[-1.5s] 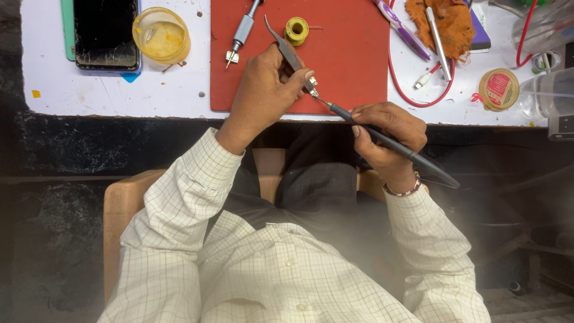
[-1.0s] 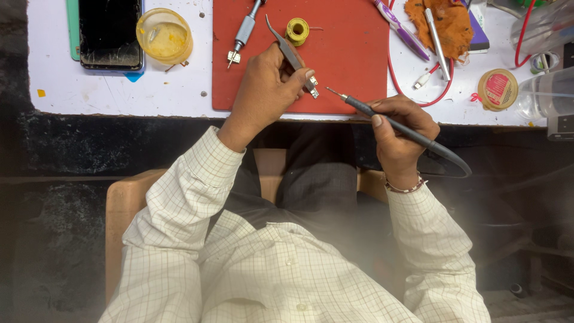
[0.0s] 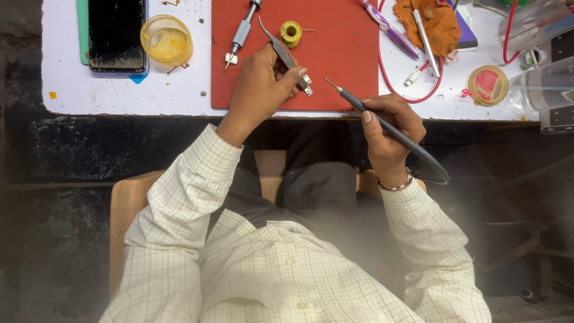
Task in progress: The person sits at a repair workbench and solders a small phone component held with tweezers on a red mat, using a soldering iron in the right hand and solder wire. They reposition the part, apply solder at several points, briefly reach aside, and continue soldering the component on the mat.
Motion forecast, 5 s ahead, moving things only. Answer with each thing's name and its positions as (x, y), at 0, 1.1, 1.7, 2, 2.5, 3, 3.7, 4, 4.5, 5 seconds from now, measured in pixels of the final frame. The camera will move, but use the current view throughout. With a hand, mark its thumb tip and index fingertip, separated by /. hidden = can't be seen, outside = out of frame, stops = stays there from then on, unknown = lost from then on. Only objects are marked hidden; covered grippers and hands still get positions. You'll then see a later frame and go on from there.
curved metal tweezers: (283, 53) (284, 53) (283, 52) (269, 45) (276, 49) (292, 68) (284, 48) (289, 49) (292, 53) (293, 55)
dark gray soldering iron: (377, 118) (381, 117) (354, 111) (329, 94) (360, 94) (352, 100) (344, 103) (394, 99) (389, 115) (376, 125)
small phone circuit board: (306, 86) (306, 86) (307, 86) (307, 83) (326, 89) (320, 86) (314, 89) stops
left hand: (302, 67)/(291, 68) (302, 67)/(292, 68) (303, 65)/(292, 67) (291, 53)/(287, 52) (299, 59)/(293, 59) (311, 85)/(305, 86) (306, 60)/(298, 60) (309, 61)/(301, 62) (313, 65)/(305, 66) (313, 67)/(305, 66)
right hand: (367, 110)/(369, 102) (371, 105)/(375, 99) (339, 101)/(342, 94) (303, 92)/(316, 78) (352, 91)/(348, 85) (339, 92)/(339, 89) (314, 102)/(331, 92) (393, 85)/(385, 69) (368, 106)/(373, 99) (356, 114)/(361, 106)

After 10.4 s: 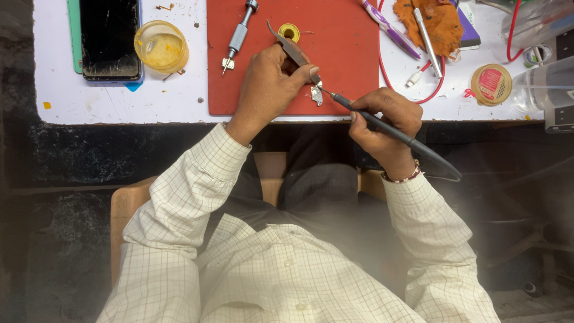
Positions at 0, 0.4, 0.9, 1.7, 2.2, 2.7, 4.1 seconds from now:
dark gray soldering iron: (377, 123) (376, 127) (401, 94) (384, 59) (384, 61) (392, 57) (386, 124)
right hand: (355, 111)/(357, 103) (355, 114)/(358, 106) (383, 81)/(382, 78) (361, 45)/(359, 44) (359, 47)/(357, 45) (375, 41)/(370, 44) (367, 114)/(374, 105)

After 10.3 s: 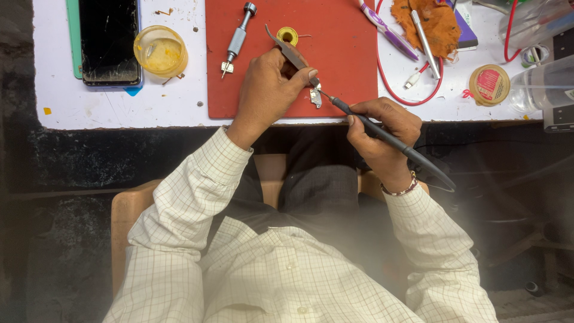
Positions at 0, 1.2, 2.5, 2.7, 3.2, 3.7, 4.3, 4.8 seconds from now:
dark gray soldering iron: (374, 128) (379, 128) (374, 128) (374, 128) (379, 127) (385, 121) (389, 116) (381, 119)
right hand: (354, 115)/(356, 108) (357, 114)/(360, 107) (355, 116)/(355, 108) (354, 114)/(356, 107) (359, 112)/(361, 107) (366, 107)/(368, 101) (373, 102)/(374, 97) (370, 101)/(363, 93)

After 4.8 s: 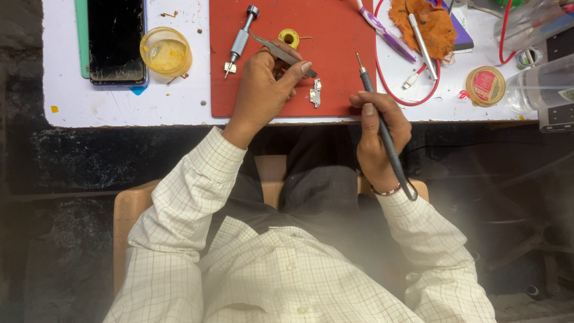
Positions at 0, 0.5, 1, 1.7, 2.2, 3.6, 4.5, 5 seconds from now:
dark gray soldering iron: (380, 120) (343, 113) (361, 96) (379, 125) stops
left hand: (307, 63)/(301, 63) (299, 54)/(294, 55) (309, 67)/(302, 68) (312, 73)/(306, 71) stops
right hand: (369, 102)/(362, 94) (305, 108)/(329, 94) (332, 89)/(339, 72) (358, 113)/(359, 104) (353, 116)/(352, 110) (354, 114)/(352, 106) stops

